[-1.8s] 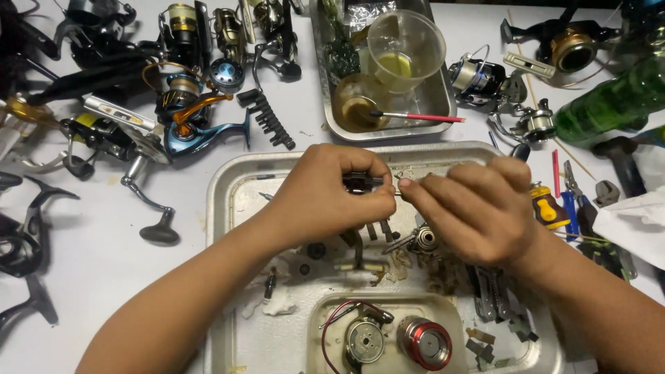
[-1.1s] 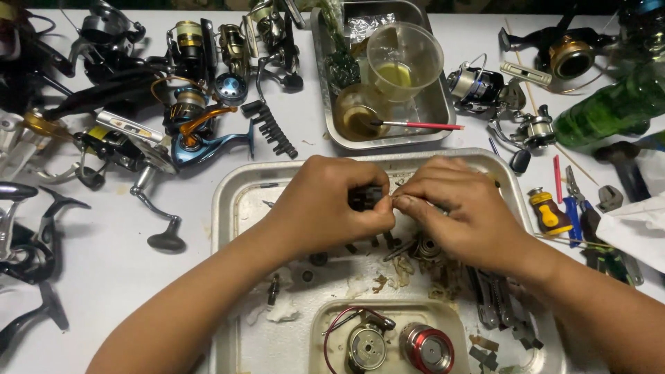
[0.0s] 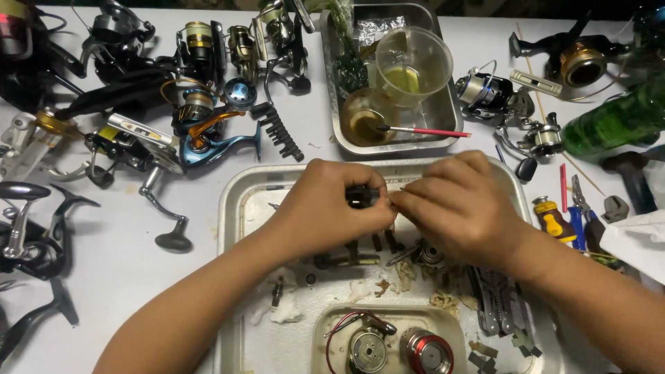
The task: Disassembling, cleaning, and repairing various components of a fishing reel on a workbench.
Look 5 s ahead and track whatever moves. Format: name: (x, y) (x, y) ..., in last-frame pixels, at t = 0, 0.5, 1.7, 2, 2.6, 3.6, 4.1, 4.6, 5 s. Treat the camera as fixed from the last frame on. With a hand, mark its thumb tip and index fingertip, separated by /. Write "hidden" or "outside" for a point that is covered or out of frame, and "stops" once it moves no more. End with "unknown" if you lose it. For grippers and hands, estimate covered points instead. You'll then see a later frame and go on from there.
thin metal screwdriver: (403, 200) (395, 193) (398, 192) (399, 192) (399, 193) (410, 202) (409, 202) (425, 206) (408, 203)
left hand: (385, 210)/(383, 211) (380, 197)/(376, 208) (382, 199)/(376, 207) (379, 198)/(378, 204) (378, 195)/(377, 200) (383, 203)/(389, 200) stops
right hand: (400, 205)/(398, 197) (401, 202)/(398, 191) (395, 195)/(399, 189) (394, 199)/(395, 186) (395, 192)/(397, 186) (399, 194)/(401, 189) (398, 199)/(398, 195) (398, 202)/(388, 201) (397, 206)/(396, 199)

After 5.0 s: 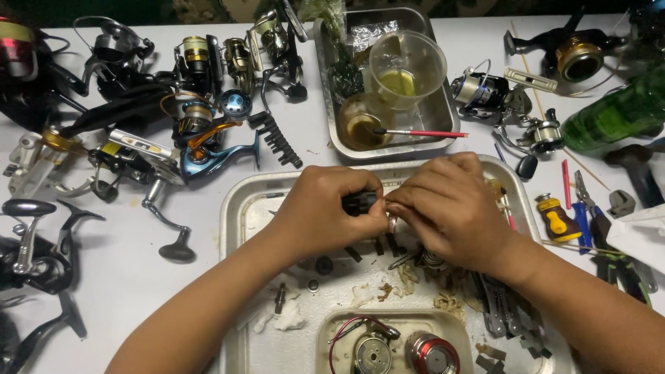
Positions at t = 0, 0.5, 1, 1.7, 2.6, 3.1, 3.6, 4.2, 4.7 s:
dark fishing reel body: (357, 204) (358, 203) (363, 212) (364, 224) (363, 206) (351, 192) (358, 199) stops
thin metal screwdriver: (405, 207) (413, 210) (425, 212) (440, 218) (438, 205) (430, 189) (431, 195) stops
left hand: (378, 207)/(381, 204) (381, 209)/(386, 208) (383, 212)/(383, 208) (399, 222)/(389, 212) (392, 206)/(386, 202) (374, 196)/(380, 196) (378, 203)/(380, 203) stops
right hand: (394, 210)/(393, 203) (399, 208)/(400, 205) (402, 213)/(404, 202) (408, 213)/(402, 228) (412, 207)/(411, 198) (430, 196)/(425, 182) (432, 190)/(423, 176) (421, 203)/(410, 193) (410, 204)/(408, 194)

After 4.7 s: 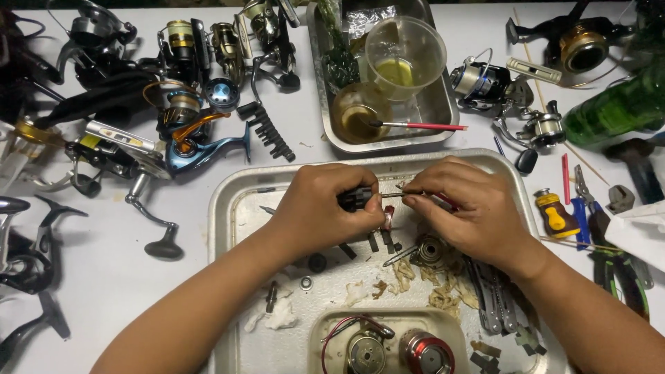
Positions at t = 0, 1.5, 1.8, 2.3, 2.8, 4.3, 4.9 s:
dark fishing reel body: (354, 198) (361, 222) (361, 223) (366, 212) (363, 202) (368, 213) (359, 209)
thin metal screwdriver: (428, 196) (422, 210) (419, 209) (409, 208) (413, 209) (416, 204) (404, 199)
left hand: (373, 202)/(373, 200) (390, 216)/(375, 207) (390, 213)/(375, 210) (395, 215)/(384, 207) (396, 208)/(389, 210) (384, 214)/(383, 210) (386, 207)/(378, 201)
right hand: (405, 202)/(403, 191) (406, 201)/(402, 213) (406, 200)/(405, 213) (406, 207)/(405, 213) (415, 210)/(415, 206) (426, 204)/(433, 196) (408, 198)/(410, 196)

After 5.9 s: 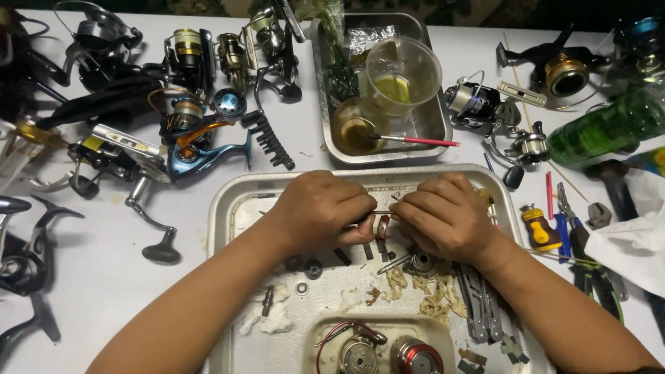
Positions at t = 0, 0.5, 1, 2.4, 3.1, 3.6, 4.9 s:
thin metal screwdriver: (391, 212) (389, 212) (393, 213) (400, 212) (401, 216) (399, 219) (400, 222)
left hand: (376, 218)/(361, 211) (376, 220)/(363, 210) (380, 220)/(366, 210) (370, 212)/(370, 210) (373, 218)/(373, 215) stops
right hand: (395, 214)/(399, 211) (397, 214)/(402, 212) (400, 216)/(404, 213) (409, 212)/(411, 207) (413, 211)/(412, 209) (407, 216)/(407, 214) (421, 223)/(410, 211)

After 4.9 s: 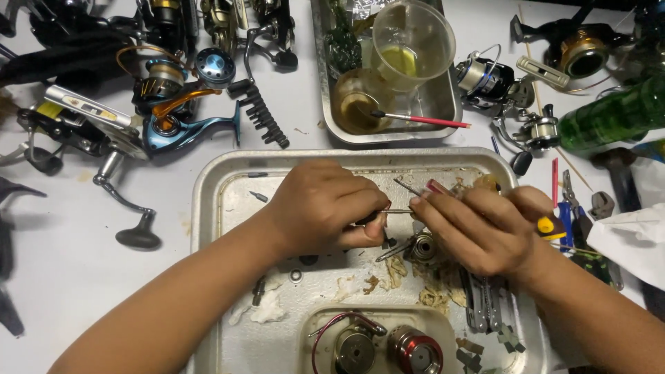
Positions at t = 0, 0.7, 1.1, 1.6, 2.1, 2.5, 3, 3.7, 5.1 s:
left hand: (379, 209)/(380, 206) (376, 208)/(373, 212) (379, 216)/(380, 218) (379, 212)/(380, 212) (390, 221)/(375, 216) (385, 215)/(371, 211) (387, 220)/(372, 215) (397, 221)/(390, 214) (389, 217)/(383, 225)
right hand: (433, 212)/(420, 199) (419, 214)/(420, 206) (424, 217)/(422, 211) (427, 223)/(423, 207) (429, 218)/(425, 219) (415, 218)/(410, 219) (413, 220)/(406, 228) (433, 215)/(428, 211) (420, 221)/(416, 209)

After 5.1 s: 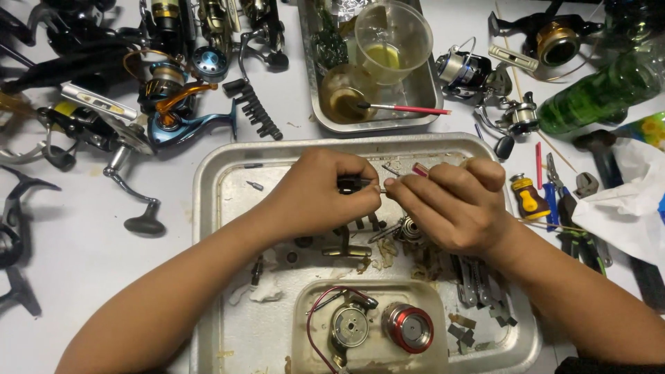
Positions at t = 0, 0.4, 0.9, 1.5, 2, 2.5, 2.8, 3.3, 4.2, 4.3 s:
thin metal screwdriver: (387, 191) (381, 189) hidden hidden hidden hidden hidden hidden (408, 187) (408, 185)
left hand: (372, 193)/(368, 202) (368, 179)/(359, 207) (371, 183)/(347, 204) (374, 193)/(370, 207) (376, 194)/(368, 202) (376, 191)/(369, 200) (370, 182)/(366, 196) (372, 184)/(366, 201) (366, 174)/(354, 199) (365, 171)/(352, 196)
right hand: (397, 192)/(395, 183) (394, 186)/(392, 183) (387, 190)/(390, 186) (388, 201)/(384, 204) (381, 201)/(381, 220) (386, 199)/(378, 221) (376, 193)/(380, 190) (382, 195)/(383, 190) (397, 190)/(390, 181) (403, 185)/(398, 179)

